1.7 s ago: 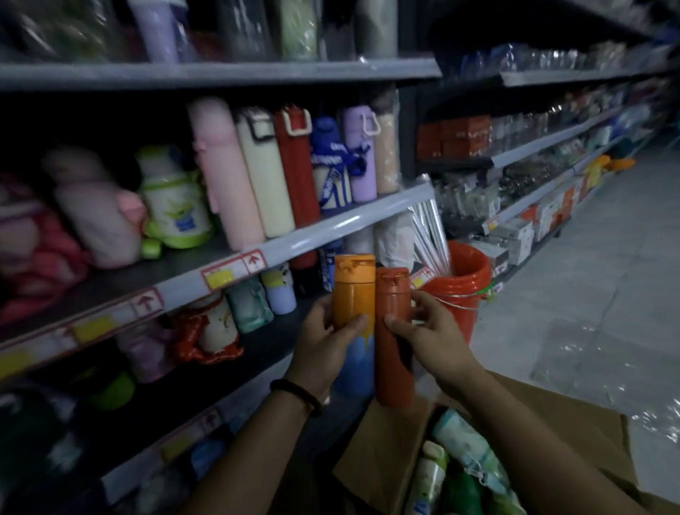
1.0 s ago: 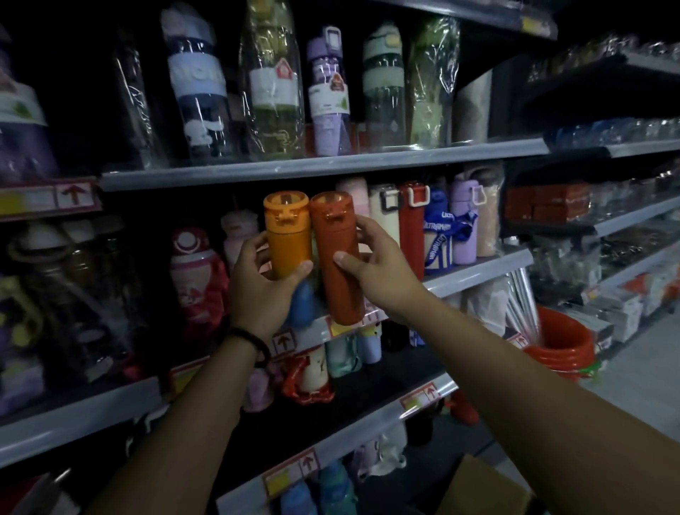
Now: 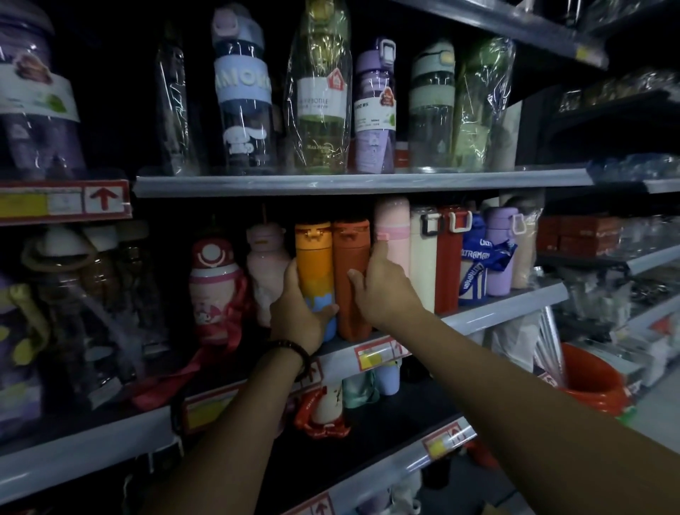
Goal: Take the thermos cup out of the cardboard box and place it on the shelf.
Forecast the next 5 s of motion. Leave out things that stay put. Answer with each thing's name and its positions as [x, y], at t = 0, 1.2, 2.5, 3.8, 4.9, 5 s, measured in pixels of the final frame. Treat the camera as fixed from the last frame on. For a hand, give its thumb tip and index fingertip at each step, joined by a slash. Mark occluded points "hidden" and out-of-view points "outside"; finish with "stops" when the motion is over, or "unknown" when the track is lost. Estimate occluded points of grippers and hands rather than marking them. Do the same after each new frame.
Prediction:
mint thermos with fabric strap: outside outside outside outside [397, 429] [366, 407]
dark green thermos with orange lettering: hidden hidden outside outside [508, 428] [479, 420]
left hand: [338, 305]/[300, 257] [515, 392]/[498, 371] outside outside [396, 415]/[376, 388] [369, 389]/[349, 364]
right hand: [352, 269]/[368, 260] [513, 385]/[511, 384] outside outside [499, 367]/[507, 358] [474, 356]/[481, 345]

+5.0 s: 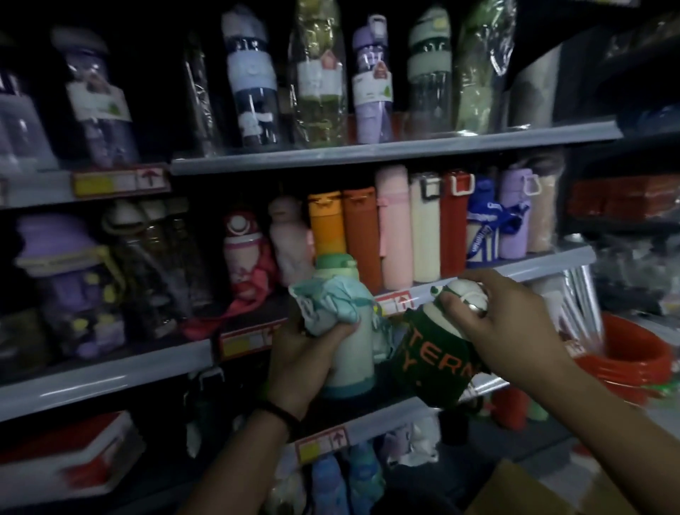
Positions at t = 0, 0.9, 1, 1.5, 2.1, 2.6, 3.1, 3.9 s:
mint thermos with fabric strap: [340, 327] [280, 261] [279, 261] [247, 239] [247, 239] [273, 263] [292, 263] [292, 263]
dark green thermos with orange lettering: [441, 345] [351, 312] [347, 311] [288, 301] [210, 276] [227, 274] [229, 275] [235, 282]
left hand: [355, 324]/[341, 305] [295, 266]/[288, 247] [296, 267]/[289, 246] [296, 325]/[274, 282] [256, 298]/[209, 266] [257, 290]/[227, 275] [256, 298]/[216, 278] [339, 303]/[316, 277]
right hand: [446, 297]/[456, 289] [355, 263]/[371, 258] [350, 262]/[368, 257] [287, 253]/[311, 243] [215, 269]/[230, 220] [265, 272]/[269, 248] [298, 285]/[298, 269] [334, 293]/[341, 264]

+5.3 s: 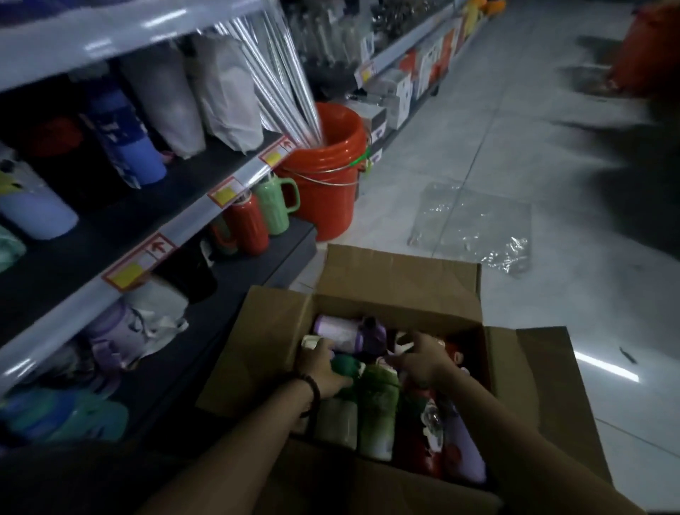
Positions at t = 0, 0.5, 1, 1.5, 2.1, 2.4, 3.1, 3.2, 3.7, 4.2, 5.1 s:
green and cream thermos: [340, 401] [343, 401] [345, 398] [342, 398] [333, 395] [313, 368] [212, 193] [201, 179] [146, 143] [135, 139] [151, 141]
light green Teddy cup: [378, 412] [377, 414] [377, 419] [377, 415] [377, 407] [363, 362] [277, 198] [261, 183] [210, 117] [189, 114] [201, 125]
left hand: [353, 384]/[332, 353] [369, 390]/[328, 362] [358, 402]/[318, 374] [365, 404]/[331, 369] [348, 404]/[321, 370] [328, 380]/[298, 343] [241, 204]/[192, 164] [230, 192]/[180, 151] [186, 163]/[122, 122] [175, 156]/[112, 119] [186, 166]/[119, 135]
right hand: [385, 364]/[396, 354] [365, 379]/[375, 371] [371, 392]/[381, 371] [383, 391]/[380, 362] [374, 386]/[372, 368] [350, 338]/[366, 323] [246, 173]/[293, 142] [230, 156]/[280, 128] [170, 79]/[230, 68] [151, 90]/[194, 70] [193, 132]/[188, 69]

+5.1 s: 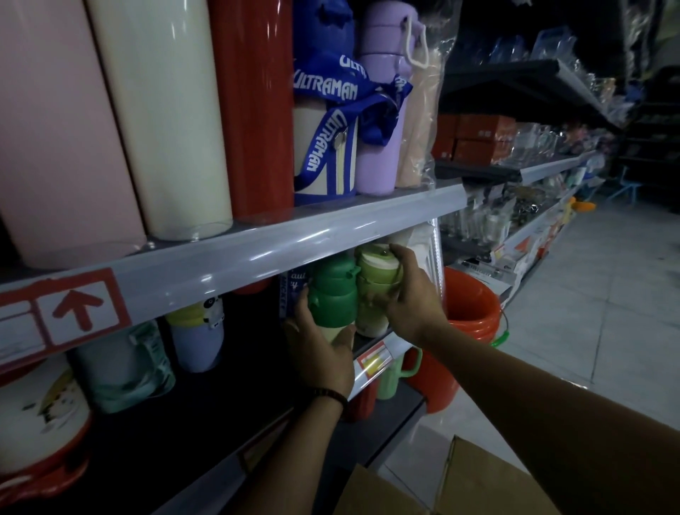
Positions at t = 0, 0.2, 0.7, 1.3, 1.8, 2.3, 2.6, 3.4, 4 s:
left hand: [353, 328]/[307, 288] [353, 329]/[306, 288] [355, 329]/[300, 302] [424, 394]/[374, 354] outside outside outside outside outside
right hand: [373, 298]/[391, 245] [371, 290]/[392, 245] [377, 296]/[411, 242] [454, 364]/[466, 329] outside outside outside outside outside

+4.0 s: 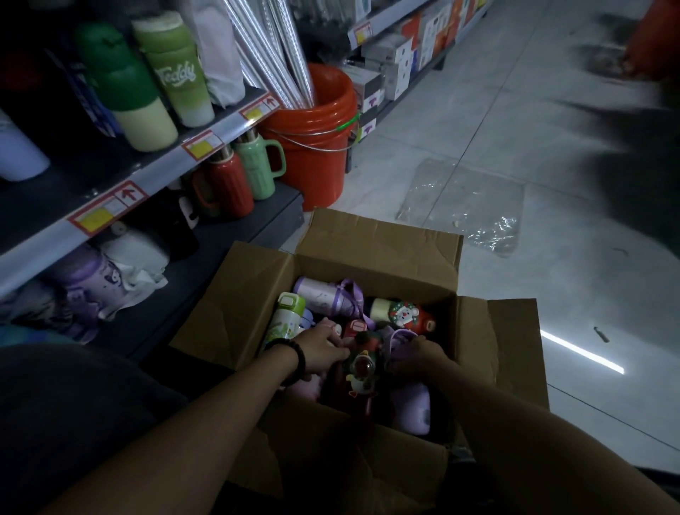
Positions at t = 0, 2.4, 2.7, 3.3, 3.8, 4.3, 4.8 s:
lilac thermos with loop handle: [408, 391] [122, 160] [73, 134] [41, 111] [56, 116] stops
red and green thermos with charm: [359, 370] hidden [279, 267] [182, 149] [163, 145] [126, 145] [48, 155]
left hand: [347, 348]/[344, 349] [145, 132]/[107, 120] [96, 104]/[25, 90] [76, 97]/outside [80, 110]/outside [102, 184]/[70, 137] [97, 177]/[41, 145]

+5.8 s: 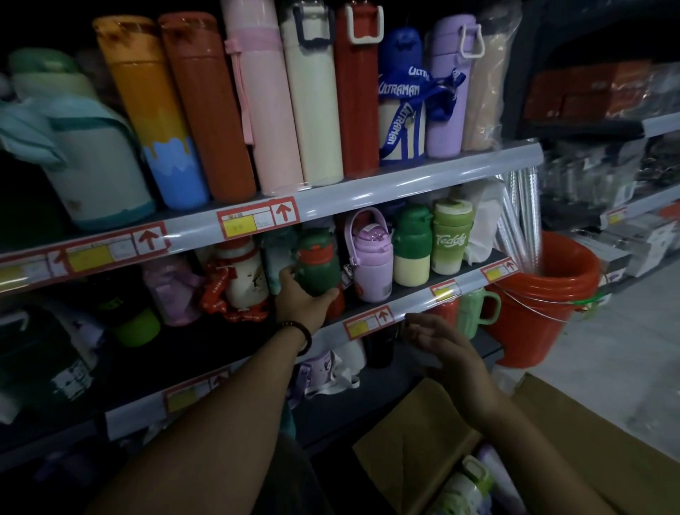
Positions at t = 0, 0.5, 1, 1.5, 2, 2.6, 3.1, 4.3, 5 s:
white thermos with lime lid: [461, 490] [461, 490] [461, 490] [461, 490] [456, 512] [454, 511] [465, 438] [309, 282] [280, 282]
left hand: [335, 292]/[302, 270] [342, 295]/[307, 277] [405, 324]/[368, 300] [500, 433]/[484, 427] [488, 439]/[484, 432] [486, 436]/[470, 445] [466, 442]/[449, 412] [332, 284]/[292, 271] [293, 285]/[267, 266]
right hand: [422, 345]/[405, 319] [419, 349]/[405, 327] [469, 349]/[463, 337] [535, 445]/[535, 450] [460, 460]/[477, 462] [460, 474]/[479, 465] [448, 397]/[471, 387] [403, 301]/[415, 294] [381, 336]/[390, 326]

